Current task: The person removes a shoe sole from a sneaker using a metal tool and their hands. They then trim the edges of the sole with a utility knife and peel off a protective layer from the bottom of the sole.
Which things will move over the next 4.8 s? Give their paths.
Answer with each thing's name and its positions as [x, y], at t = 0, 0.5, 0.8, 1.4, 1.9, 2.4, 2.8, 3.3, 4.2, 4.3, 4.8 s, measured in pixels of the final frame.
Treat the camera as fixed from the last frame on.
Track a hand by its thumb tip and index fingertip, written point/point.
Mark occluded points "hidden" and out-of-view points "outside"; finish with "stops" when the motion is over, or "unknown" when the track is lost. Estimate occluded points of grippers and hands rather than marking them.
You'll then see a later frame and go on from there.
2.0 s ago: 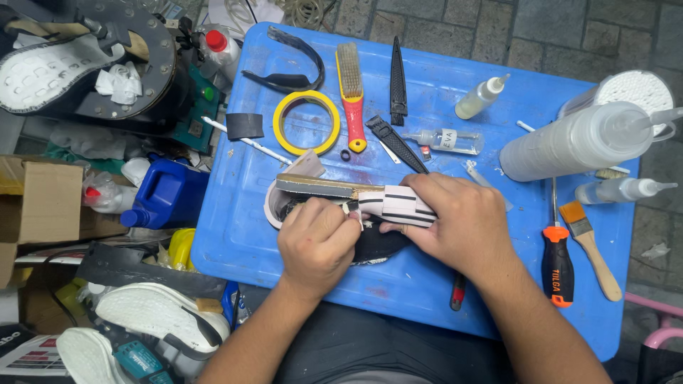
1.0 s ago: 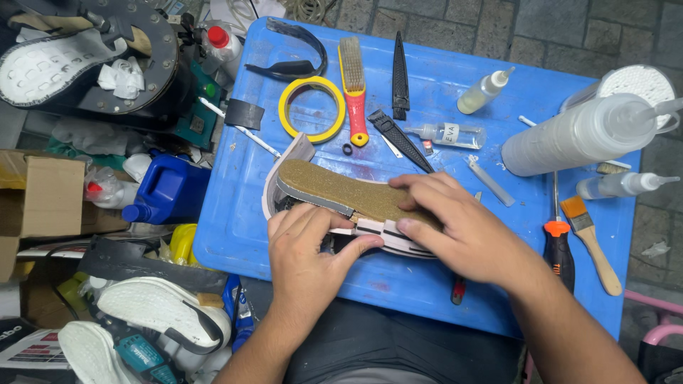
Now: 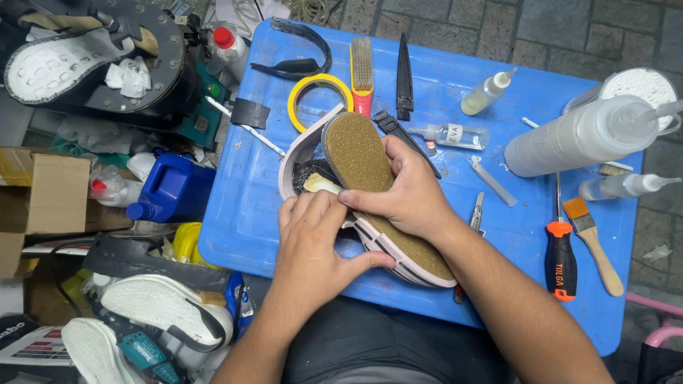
left hand: [393, 265]/[354, 206] [398, 261]/[371, 216] [393, 267]/[366, 215] [392, 264]/[366, 227] [387, 260]/[363, 226] [376, 239]/[362, 222] [379, 238]/[363, 224] [359, 237]/[358, 220] [341, 233]/[342, 226] [338, 237]/[346, 225] [344, 217]/[352, 215]
right hand: [344, 196]/[353, 149] [368, 180]/[384, 137] [358, 189]/[369, 141] [342, 182]/[363, 153] [345, 183]/[361, 151] [349, 180]/[363, 148] [356, 175]/[366, 144] [336, 202]/[357, 159] [336, 202]/[353, 158] [337, 204]/[357, 156] [333, 195]/[355, 150]

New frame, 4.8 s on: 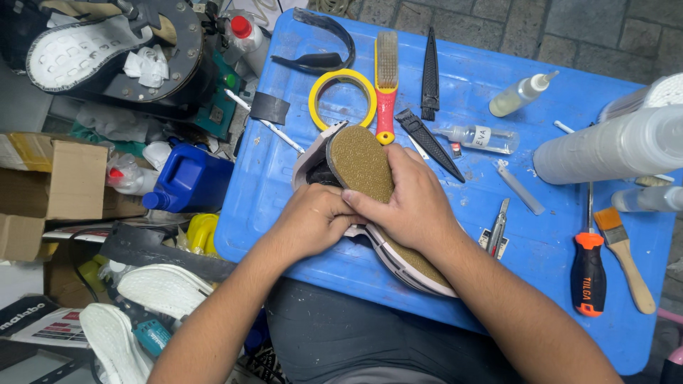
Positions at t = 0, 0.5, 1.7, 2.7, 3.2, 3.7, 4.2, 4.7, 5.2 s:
sneaker with brown sole and striped pale pink rim: [376, 208] [385, 224] [391, 214] [397, 166] stops
grey and red utility knife: [496, 237] [496, 237] [614, 308] [512, 215] [496, 236] [493, 239] [493, 253] [492, 263] [493, 266]
left hand: [356, 219]/[364, 218] [358, 239]/[360, 222] [360, 192]/[352, 184] [385, 179]/[358, 142] [385, 186]/[375, 182] stops
right hand: [347, 197]/[371, 151] [393, 196]/[405, 156] [560, 266]/[570, 257] [456, 214]/[463, 199] [433, 230]/[444, 217] [428, 225]/[436, 216] [426, 232]/[430, 221] [429, 239]/[432, 230] [429, 239]/[431, 232]

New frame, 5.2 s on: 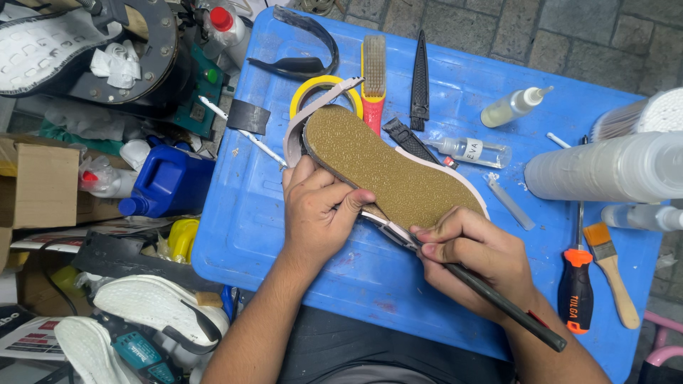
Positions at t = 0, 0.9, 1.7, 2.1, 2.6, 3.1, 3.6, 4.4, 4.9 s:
grey and red utility knife: [491, 295] [502, 289] [496, 275] [491, 274] [489, 281] [503, 285] [508, 286] [513, 261] [516, 263]
right hand: [423, 256]/[425, 249] [430, 253]/[439, 254] [422, 242]/[432, 233] [418, 243]/[426, 236] [422, 250]/[429, 240] [432, 255]/[438, 246] [436, 260]/[440, 250] [439, 245]/[447, 240] [441, 248]/[451, 246]

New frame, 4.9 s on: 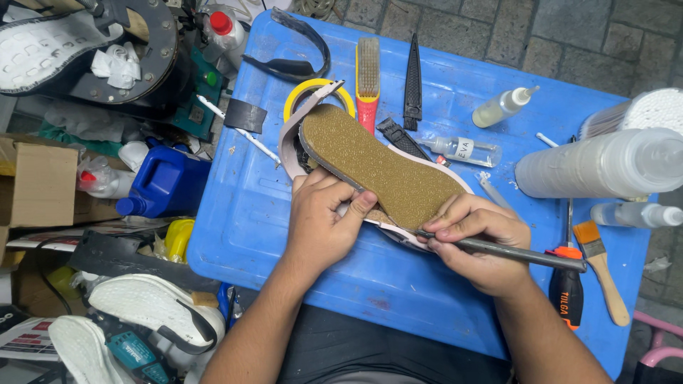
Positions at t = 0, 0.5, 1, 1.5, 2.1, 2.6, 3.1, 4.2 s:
sneaker with brown sole and striped pale pink rim: [379, 178] [380, 178] [381, 178] [380, 178] [383, 181] [391, 173] [398, 174] [392, 192]
grey and red utility knife: [502, 251] [505, 274] [509, 274] [508, 272] [548, 272] [514, 267] [506, 256] [506, 256]
left hand: [376, 196]/[363, 199] [379, 194]/[365, 200] [379, 192]/[367, 199] [377, 190]/[366, 198] [375, 188]/[367, 191] [376, 181]/[367, 183] [381, 178]/[368, 174] [365, 213]/[400, 137]
right hand: [432, 240]/[441, 237] [427, 243]/[454, 250] [431, 243]/[461, 251] [433, 246]/[457, 250] [497, 227]/[510, 223] [509, 264]/[501, 244] [414, 244]/[416, 211] [397, 225]/[402, 212]

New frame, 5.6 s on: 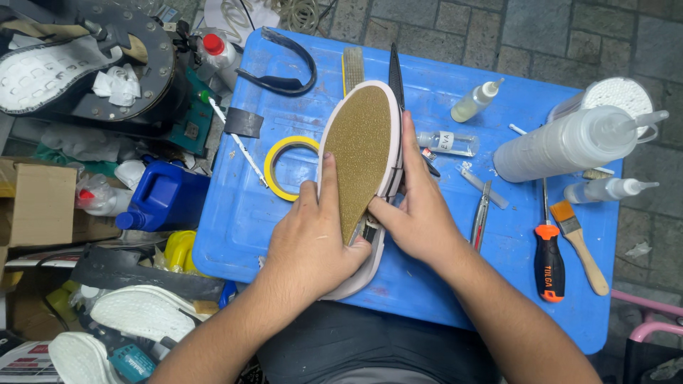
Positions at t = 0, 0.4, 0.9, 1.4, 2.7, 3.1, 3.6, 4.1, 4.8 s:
sneaker with brown sole and striped pale pink rim: [357, 187] [357, 193] [361, 200] [366, 200] [370, 201] [357, 204] [358, 192] stops
left hand: [360, 245]/[320, 155] [369, 243]/[321, 163] [374, 246]/[336, 163] [379, 247]/[346, 164] [368, 244]/[350, 160] [344, 229]/[340, 160] [366, 230]/[324, 160] [364, 244]/[328, 168] [312, 255]/[355, 193]
right hand: [364, 200]/[411, 111] [361, 196]/[399, 125] [375, 204]/[405, 125] [388, 195]/[400, 127] [409, 212]/[407, 190] [409, 202]/[398, 189] [363, 258]/[397, 161] [374, 213]/[393, 140] [392, 203]/[372, 150]

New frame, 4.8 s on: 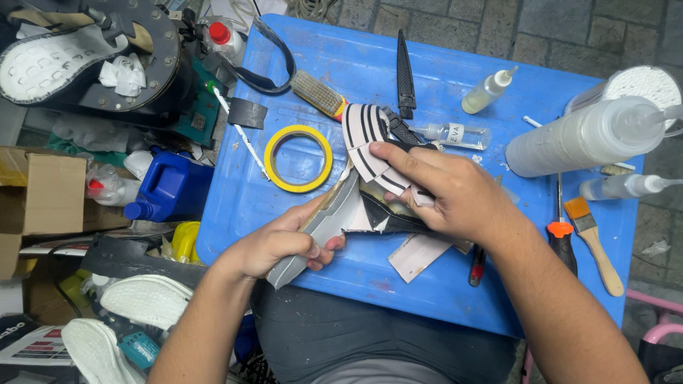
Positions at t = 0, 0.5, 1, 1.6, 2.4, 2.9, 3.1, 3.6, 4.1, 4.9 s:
sneaker with brown sole and striped pale pink rim: [361, 192] [366, 202] [375, 209] [382, 209] [382, 219] [383, 219] [387, 220] [387, 219] [391, 223] [392, 220]
left hand: [311, 252]/[357, 188] [362, 226]/[318, 160] [394, 206]/[302, 145] [400, 201]/[303, 150] [390, 202]/[358, 135] [386, 206]/[365, 139] [384, 210]/[369, 146] [391, 205]/[359, 121] [384, 211]/[368, 144] [386, 213]/[356, 130]
right hand: [394, 198]/[373, 144] [379, 211]/[377, 147] [392, 216]/[391, 160] [398, 179]/[398, 143] [388, 193]/[373, 152] [400, 176]/[388, 164] [398, 170]/[391, 167] [382, 183]/[382, 142] [398, 162]/[396, 163] [387, 154]/[381, 149]

